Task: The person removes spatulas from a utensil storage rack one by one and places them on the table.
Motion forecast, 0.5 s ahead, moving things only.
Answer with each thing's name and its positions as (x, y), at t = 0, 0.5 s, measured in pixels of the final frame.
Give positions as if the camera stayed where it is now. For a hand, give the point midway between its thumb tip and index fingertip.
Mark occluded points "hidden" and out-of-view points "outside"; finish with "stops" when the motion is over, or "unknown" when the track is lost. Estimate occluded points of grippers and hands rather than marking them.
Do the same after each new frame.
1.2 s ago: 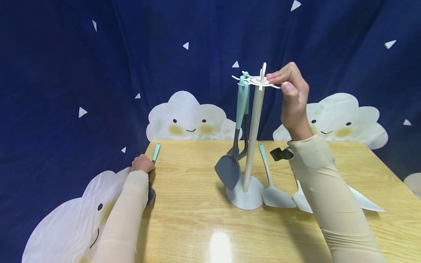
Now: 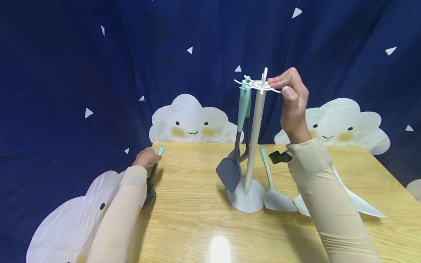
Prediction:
left hand: (159, 159) (177, 140)

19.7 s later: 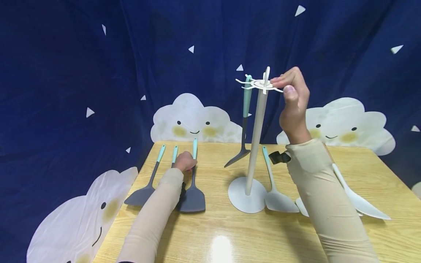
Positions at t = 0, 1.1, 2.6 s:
dark gray spatula with teal handle: (193, 176) (193, 176) (198, 195)
left hand: (194, 163) (195, 168) (226, 120)

